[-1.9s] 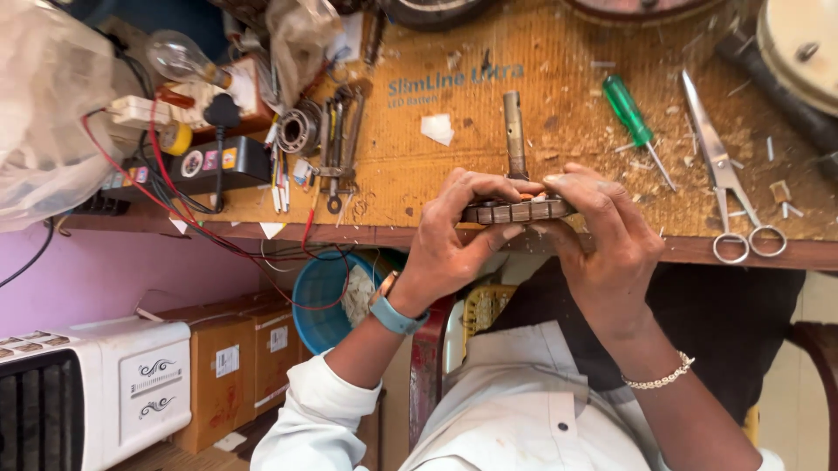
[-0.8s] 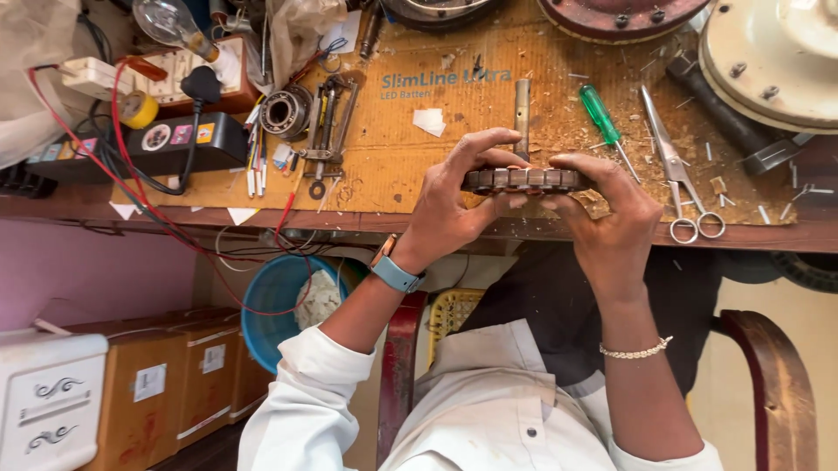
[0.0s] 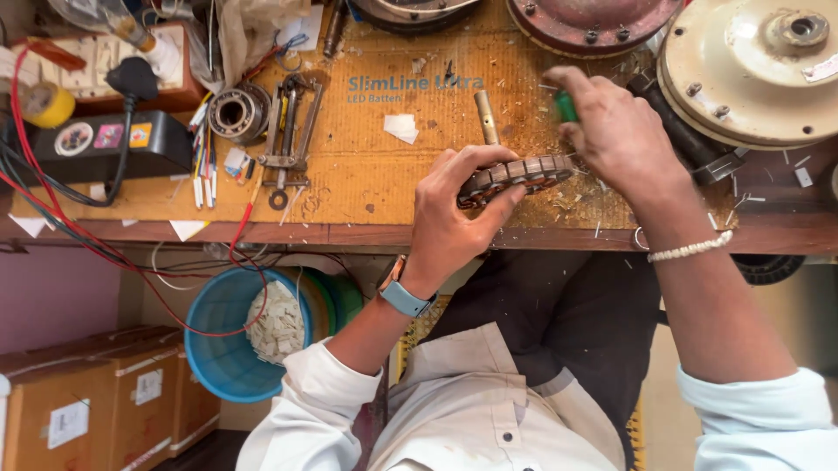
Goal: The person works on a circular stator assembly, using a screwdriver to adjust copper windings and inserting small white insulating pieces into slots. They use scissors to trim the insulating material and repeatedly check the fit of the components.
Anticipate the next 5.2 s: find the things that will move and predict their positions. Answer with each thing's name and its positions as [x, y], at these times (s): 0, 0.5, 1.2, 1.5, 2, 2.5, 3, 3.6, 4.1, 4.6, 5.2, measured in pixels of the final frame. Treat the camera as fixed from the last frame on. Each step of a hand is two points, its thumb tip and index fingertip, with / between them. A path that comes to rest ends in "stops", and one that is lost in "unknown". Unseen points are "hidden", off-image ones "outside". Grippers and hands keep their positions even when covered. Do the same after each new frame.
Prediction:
circular stator with copper windings and shaft: [515, 178] [517, 190] [517, 184] [519, 191] [516, 188] [517, 192] [518, 192] [523, 192] [525, 203] [533, 231] [526, 230]
green-handled screwdriver: [568, 115] [706, 195] [605, 190] [595, 201] [567, 227] [553, 219] [551, 224] [551, 225] [592, 256] [562, 304] [546, 318]
left hand: [520, 192]/[510, 156] [517, 206]/[514, 174] [523, 205]/[511, 164] [525, 208]/[517, 173] [517, 204]/[517, 173] [521, 210]/[525, 176] [520, 212]/[527, 176] [524, 213]/[533, 182] [527, 224]/[539, 193] [538, 265]/[532, 216] [526, 259]/[536, 235]
right hand: [568, 126]/[563, 69] [752, 186]/[738, 180] [673, 174]/[677, 142] [605, 216]/[617, 185] [581, 237]/[578, 205] [574, 235]/[568, 211] [566, 240]/[566, 217] [573, 244]/[564, 212] [608, 267]/[561, 226] [549, 300]/[559, 265] [544, 299]/[544, 283]

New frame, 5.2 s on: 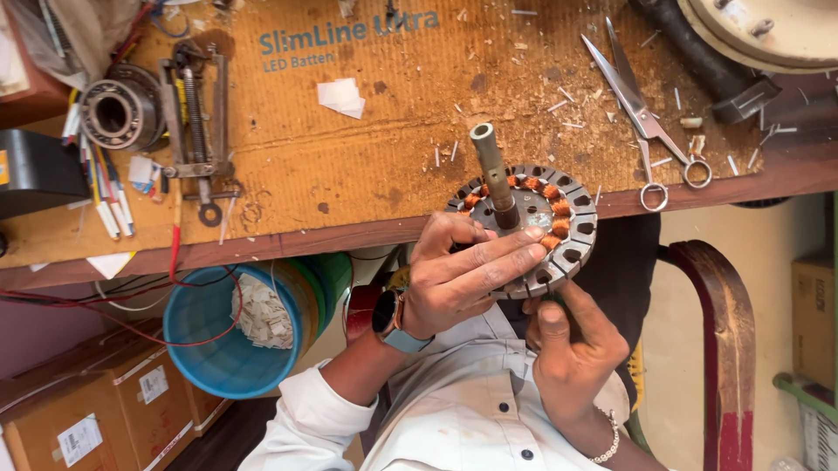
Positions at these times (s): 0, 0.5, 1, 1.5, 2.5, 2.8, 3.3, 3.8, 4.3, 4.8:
circular stator with copper windings and shaft: [521, 228] [525, 230] [520, 222] [519, 216] [509, 167] [519, 120] [530, 86] [495, 91] stops
green-handled screwdriver: [550, 304] [553, 280] [546, 265] [549, 248] [553, 105] stops
small white insulating piece: hidden hidden hidden hidden hidden hidden hidden outside [635, 286] [626, 302]
left hand: [524, 263]/[535, 243] [537, 257]/[533, 222] [534, 254]/[530, 219] [526, 235]/[519, 198] [509, 188]/[488, 144] [510, 156]/[510, 106] [538, 69]/[500, 34] [450, 60]/[419, 38] [586, 305]/[594, 263] [615, 308]/[630, 299]
right hand: [548, 301]/[547, 274] [550, 293]/[556, 251] [542, 289]/[553, 250] [557, 275]/[567, 241] [628, 114]/[619, 101] [646, 129]/[633, 120] [708, 164]/[703, 152] outside [654, 288]/[658, 278] [622, 302]/[642, 305]

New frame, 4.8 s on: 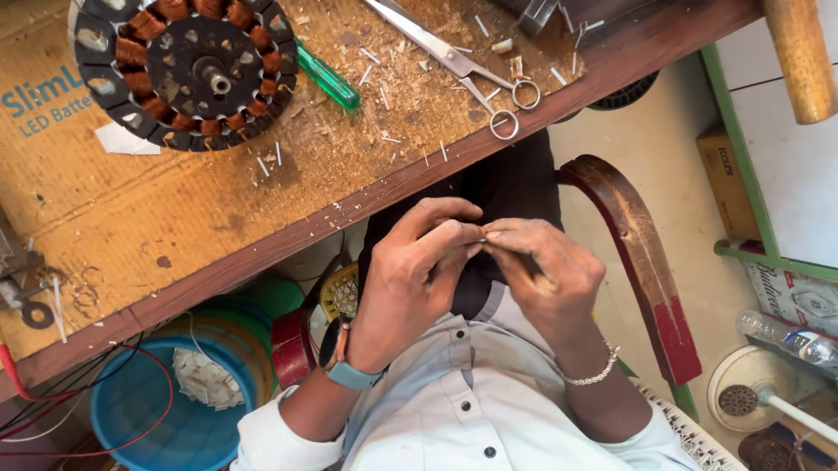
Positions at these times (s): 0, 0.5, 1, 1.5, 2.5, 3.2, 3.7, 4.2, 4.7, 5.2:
steel scissors: [458, 62] [458, 62] [458, 62] [480, 80] [474, 250] [593, 176] [489, 61] [467, 49] stops
small white insulating piece: [482, 238] [510, 240] [478, 215] [441, 193] [438, 196] [453, 220] [426, 233] [441, 250] [480, 232] [473, 229]
left hand: [471, 248]/[475, 234] [497, 245]/[508, 233] [458, 214]/[459, 209] [427, 200]/[423, 193] [429, 198]/[431, 200] [442, 226]/[450, 213] [418, 249]/[421, 239] [434, 260]/[427, 235] [471, 250]/[461, 232] [463, 241]/[459, 227]
right hand: [487, 239]/[500, 234] [517, 229]/[533, 238] [523, 151]/[541, 145] [531, 155]/[555, 89] [484, 333]/[463, 285] [572, 241]/[592, 175] [540, 116]/[550, 75] [458, 265]/[454, 241] [489, 231]/[488, 214] [483, 228]/[478, 211]

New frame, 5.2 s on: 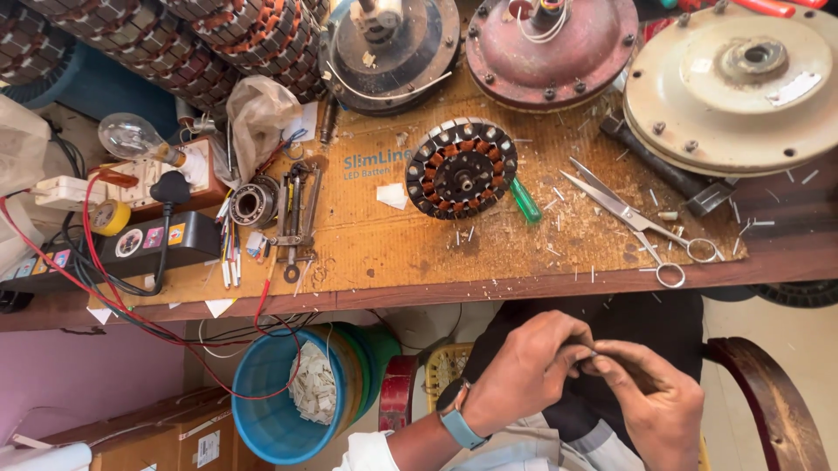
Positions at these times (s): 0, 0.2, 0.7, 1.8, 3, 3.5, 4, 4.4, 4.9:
circular stator with copper windings and shaft: [461, 169] [461, 169] [461, 169] [461, 169] [449, 165] [459, 176] [459, 228] [463, 232] [469, 240]
left hand: [585, 353]/[585, 341] [586, 360]/[586, 343] [587, 378]/[589, 358] [500, 285]/[492, 265] [451, 160]/[442, 132] [464, 176]/[449, 139] [463, 243]/[446, 218] [467, 247]/[455, 222] [463, 258]/[456, 236]
right hand: [601, 360]/[601, 345] [600, 364]/[599, 350] [602, 371]/[601, 366] [611, 348]/[614, 351] [455, 152]/[453, 141] [487, 172]/[476, 144] [586, 235]/[586, 230] [597, 216]/[594, 213] [581, 218]/[576, 209]

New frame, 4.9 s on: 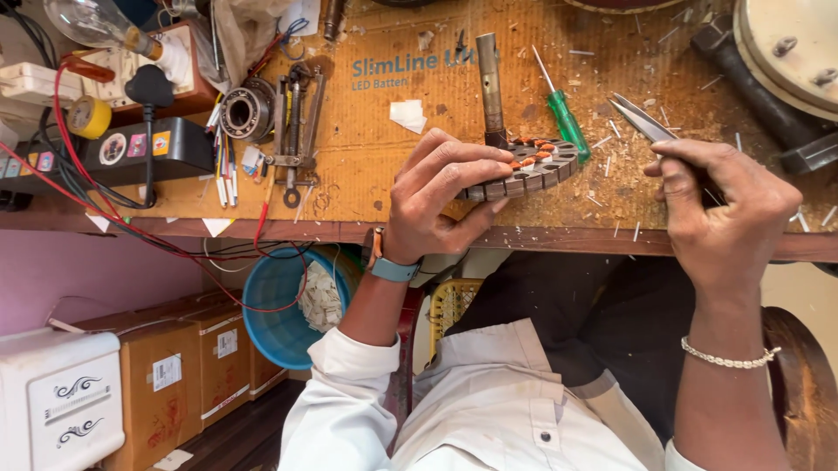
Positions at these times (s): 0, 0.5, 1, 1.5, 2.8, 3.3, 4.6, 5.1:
circular stator with copper windings and shaft: [515, 170] [485, 135] [481, 128] [475, 121] [493, 138] [498, 148] [506, 176] [504, 185]
green-handled screwdriver: [559, 105] [559, 105] [581, 112] [607, 169] [542, 165] [562, 191] [604, 95] [604, 95]
left hand: [503, 193]/[501, 166] [484, 154]/[469, 114] [477, 153]/[461, 100] [478, 136]/[456, 95] [487, 162]/[485, 112] [492, 176]/[489, 131] [491, 215]/[489, 165] [485, 227]/[485, 192]
right hand: [670, 151]/[666, 138] [665, 154]/[663, 147] [605, 137]/[626, 84] [590, 166]/[635, 130] [511, 172]/[558, 135] [549, 200]/[607, 173] [670, 149]/[666, 146] outside/[790, 213]

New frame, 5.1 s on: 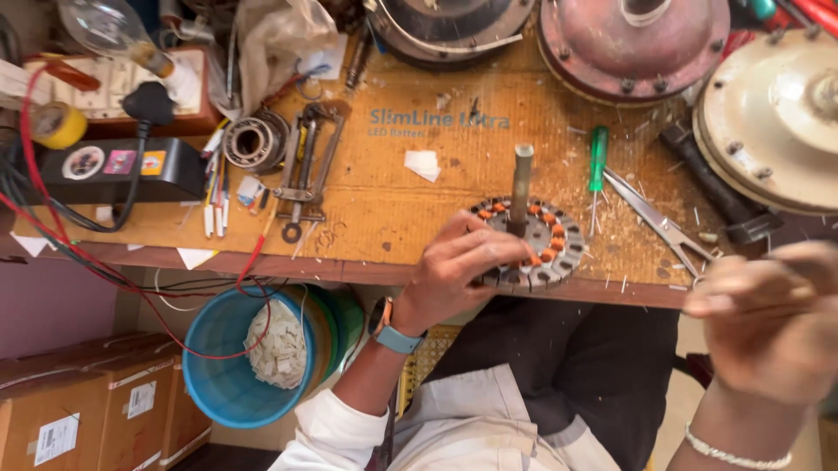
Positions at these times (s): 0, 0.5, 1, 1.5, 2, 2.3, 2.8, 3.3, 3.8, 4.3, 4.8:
circular stator with copper windings and shaft: [521, 243] [524, 246] [550, 215] [541, 216] [541, 216] [541, 216] [541, 216] [541, 216] [541, 216] [541, 216] [550, 212]
left hand: [509, 280]/[524, 249] [506, 296]/[533, 265] [545, 339]/[548, 335] [604, 367]/[608, 363] [625, 404]/[634, 395] [604, 390]/[610, 380] [512, 332]/[526, 331] [397, 260]/[396, 252] [424, 207]/[419, 201] [516, 226]/[516, 184] [568, 210]/[579, 173]
right hand: [819, 310]/[762, 282] [541, 221]/[557, 165] [552, 219]/[563, 167] [775, 333]/[733, 307] outside outside [756, 373]/[752, 360] [728, 383]/[727, 367] [713, 379]/[711, 362] [700, 362]/[699, 354] [706, 357]/[704, 351]

